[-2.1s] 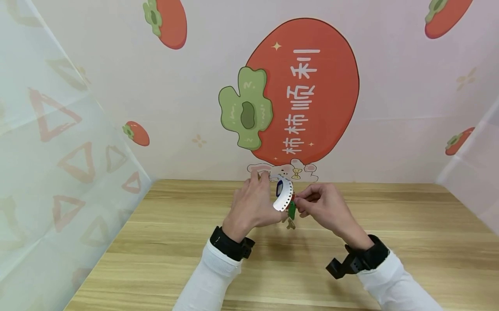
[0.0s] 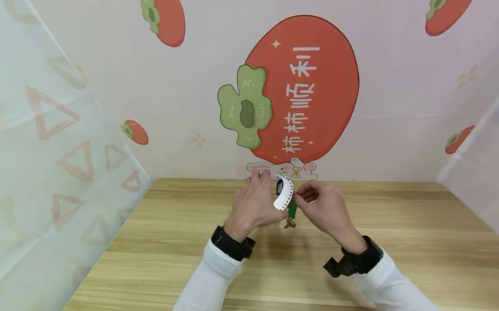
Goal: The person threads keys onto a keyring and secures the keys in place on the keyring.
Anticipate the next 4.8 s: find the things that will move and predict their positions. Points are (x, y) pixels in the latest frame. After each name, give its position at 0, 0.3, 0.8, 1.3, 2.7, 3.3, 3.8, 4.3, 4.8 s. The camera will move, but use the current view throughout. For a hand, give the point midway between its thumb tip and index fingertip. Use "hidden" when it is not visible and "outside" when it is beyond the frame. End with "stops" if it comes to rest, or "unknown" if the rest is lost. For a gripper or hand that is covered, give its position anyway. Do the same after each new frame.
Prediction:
right hand: (292, 199) (293, 199) (292, 197) (293, 197) (291, 205) (291, 210) (287, 208) (287, 208) (291, 206)

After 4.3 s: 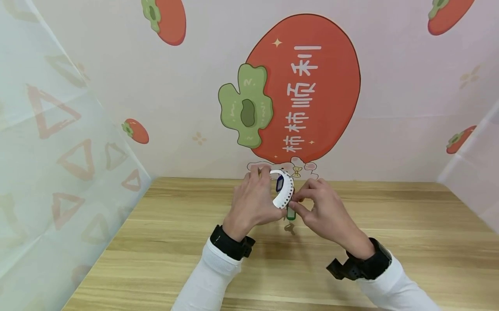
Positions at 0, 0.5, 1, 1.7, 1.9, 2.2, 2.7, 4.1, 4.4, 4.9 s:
right hand: (288, 208) (292, 206) (287, 205) (288, 205) (289, 204) (290, 201) (288, 205) (292, 205) (293, 201) (299, 196)

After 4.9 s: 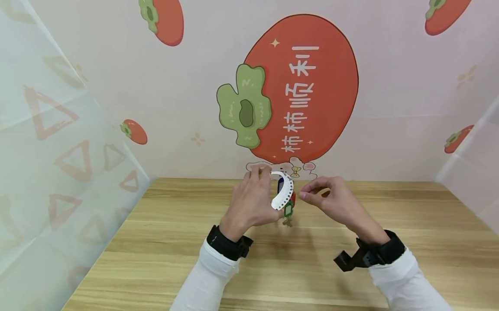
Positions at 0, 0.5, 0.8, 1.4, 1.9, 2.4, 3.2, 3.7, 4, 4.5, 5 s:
large metal key organizer ring with yellow grip and tagged keys: (279, 190) (278, 193) (281, 196) (289, 202) (296, 205) (290, 184) (291, 175) (288, 173) (286, 173) (286, 177) (289, 179)
key with green tag: (288, 213) (285, 218) (284, 223) (292, 233) (299, 238) (288, 222) (290, 213) (284, 213) (277, 210) (275, 212) (274, 215)
left hand: (273, 190) (271, 192) (275, 197) (286, 205) (289, 205) (265, 177) (283, 187) (274, 177) (270, 174) (270, 176) (273, 178)
right hand: (297, 196) (307, 187) (308, 185) (297, 191) (299, 194) (305, 187) (310, 178) (305, 180) stops

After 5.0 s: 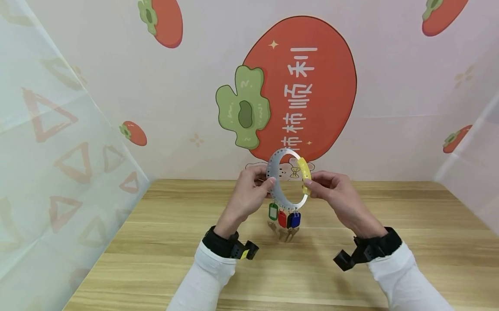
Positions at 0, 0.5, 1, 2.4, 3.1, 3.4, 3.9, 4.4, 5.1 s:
large metal key organizer ring with yellow grip and tagged keys: (288, 180) (291, 180) (293, 175) (288, 200) (286, 194) (286, 194) (286, 197) (285, 201) (285, 203)
key with green tag: (273, 215) (276, 217) (276, 210) (276, 234) (275, 230) stops
left hand: (272, 178) (275, 182) (277, 178) (275, 199) (268, 195) (267, 196) (271, 198) (271, 200) (272, 204)
right hand: (302, 182) (304, 183) (307, 179) (301, 202) (300, 194) (300, 195) (300, 198) (296, 200) (294, 205)

